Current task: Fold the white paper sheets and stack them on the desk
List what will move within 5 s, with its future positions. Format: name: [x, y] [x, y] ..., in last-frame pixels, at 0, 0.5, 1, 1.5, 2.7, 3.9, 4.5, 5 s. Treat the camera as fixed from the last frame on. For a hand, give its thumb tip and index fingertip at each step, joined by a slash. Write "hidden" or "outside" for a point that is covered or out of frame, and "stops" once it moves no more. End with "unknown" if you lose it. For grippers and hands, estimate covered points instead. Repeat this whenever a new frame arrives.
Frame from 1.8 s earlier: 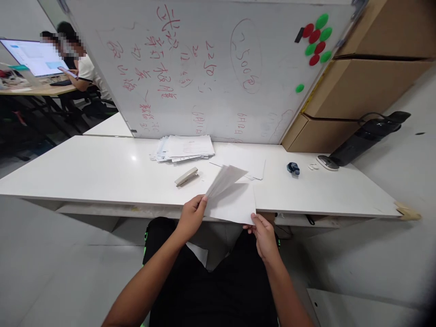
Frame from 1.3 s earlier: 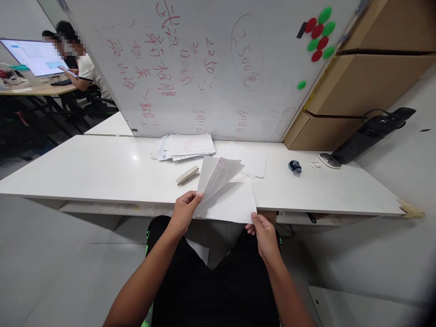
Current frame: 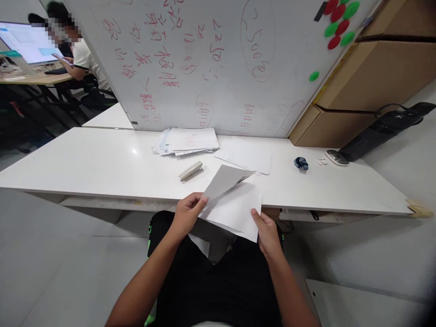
white paper sheets (first set): [232, 202] [233, 209] [229, 216] [230, 180] [231, 193] [228, 191] [231, 191] [236, 201]
left hand: [207, 199]/[208, 201] [213, 220]/[216, 212] [209, 219]/[209, 215] [216, 183]/[216, 185] [193, 164]/[197, 162] [195, 166]/[198, 169] stops
right hand: [253, 211]/[247, 209] [262, 209]/[247, 208] [255, 218]/[251, 212] [247, 189]/[249, 188] [252, 199]/[251, 198] [247, 196]/[247, 197] [250, 198]/[250, 199] [255, 208]/[255, 205]

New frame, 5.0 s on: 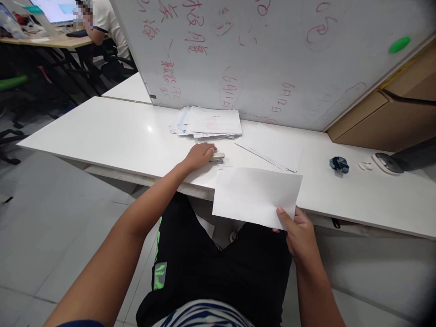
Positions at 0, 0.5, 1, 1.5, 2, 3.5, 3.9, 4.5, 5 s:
white paper sheets (first set): [256, 196] [254, 198] [253, 167] [230, 140] [215, 122] stops
white paper sheets (second set): [272, 148] [272, 148] [272, 148] [272, 148] [272, 148] [270, 152] [277, 138] [255, 176] [253, 183]
left hand: [212, 149]/[217, 152] [212, 148]/[217, 151] [212, 149]/[215, 155] [212, 149]/[215, 155] [211, 148]/[215, 153] [212, 147]/[215, 152] [211, 147]/[215, 152] [215, 158]/[217, 158] [236, 201]/[248, 193]
right hand: [278, 207]/[276, 202] [276, 209]/[275, 204] [274, 180]/[275, 176] unknown

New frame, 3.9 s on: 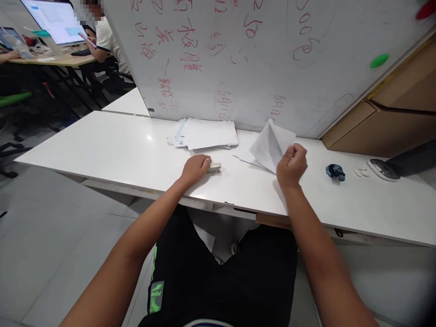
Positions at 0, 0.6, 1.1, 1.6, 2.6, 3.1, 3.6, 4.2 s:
white paper sheets (second set): [272, 148] [253, 187] [251, 194] [255, 219] [249, 217] [242, 202] [248, 220] [259, 215]
left hand: [208, 159]/[212, 163] [212, 170]/[214, 169] [235, 213]/[246, 205] [232, 234]/[242, 209] [255, 259]/[258, 214] [226, 202]/[224, 196] [224, 223]/[225, 211] [228, 215]/[228, 210]
right hand: [289, 149]/[288, 145] [244, 206]/[233, 200] [274, 230]/[264, 234] [271, 232]/[262, 225] [265, 235]/[258, 233] [271, 233]/[259, 234] [270, 229]/[266, 222] [276, 223]/[277, 210]

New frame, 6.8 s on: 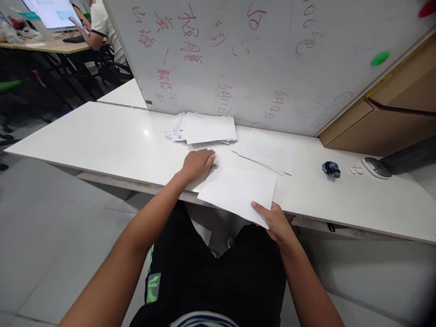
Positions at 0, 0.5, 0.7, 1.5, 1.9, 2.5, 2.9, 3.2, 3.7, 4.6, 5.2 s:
white paper sheets (second set): [239, 192] [239, 191] [240, 192] [261, 203] [256, 188] [253, 186] [252, 187] [251, 188] [256, 183] [209, 128] [209, 128]
beige stapler: [209, 161] [211, 160] [211, 161] [199, 161] [199, 161] [199, 161] [199, 161] [199, 161] [199, 161] [202, 160] [205, 158]
left hand: [213, 156]/[217, 154] [215, 158]/[218, 157] [214, 157]/[218, 154] [214, 160]/[215, 151] [216, 170]/[219, 170] [213, 167]/[217, 163] [214, 168]/[216, 165] [214, 169]/[214, 161] [210, 164]/[209, 151] [206, 164]/[202, 161] [205, 162]/[201, 158]
right hand: [251, 202]/[252, 200] [251, 202]/[252, 201] [252, 203]/[252, 201] [277, 215]/[277, 210] [269, 201]/[269, 199] [267, 192]/[269, 195] [266, 192]/[268, 194] [266, 193]/[268, 194] [270, 189]/[271, 188] [237, 137]/[244, 126] [261, 159]/[260, 158]

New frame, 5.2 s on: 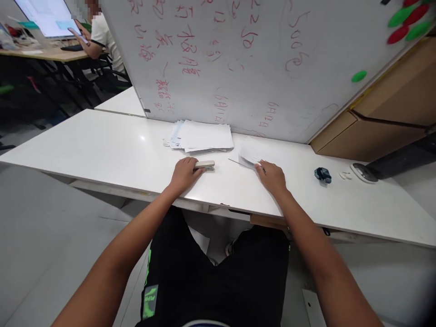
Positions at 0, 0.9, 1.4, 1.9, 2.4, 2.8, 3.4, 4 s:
white paper sheets (third set): [259, 162] [239, 189] [235, 196] [220, 200] [235, 221] [218, 206] [238, 232] [232, 205]
left hand: [203, 169]/[199, 165] [203, 170]/[200, 158] [232, 214]/[242, 209] [192, 182]/[192, 180] [220, 228]/[233, 213] [188, 189]/[181, 182] [233, 266]/[221, 214] [200, 199]/[201, 182]
right hand: [257, 166]/[256, 164] [230, 210]/[225, 201] [274, 235]/[257, 233] [248, 233]/[240, 233] [245, 232]/[239, 231] [253, 233]/[247, 230] [268, 238]/[251, 222] [262, 210]/[255, 203]

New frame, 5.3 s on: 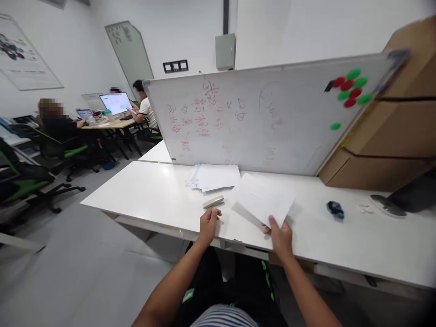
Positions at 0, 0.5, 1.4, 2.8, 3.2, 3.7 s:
white paper sheets (third set): [263, 201] [249, 214] [251, 216] [249, 220] [249, 219] [255, 216]
left hand: [214, 210]/[219, 214] [212, 198]/[211, 200] [213, 200]/[213, 202] [217, 203]/[212, 204] [216, 205]/[212, 204] [208, 202]/[206, 197]
right hand: [268, 217]/[267, 219] [265, 222]/[265, 222] [271, 221]/[268, 213] [268, 221]/[265, 213] [267, 220]/[266, 212] [280, 223]/[278, 224]

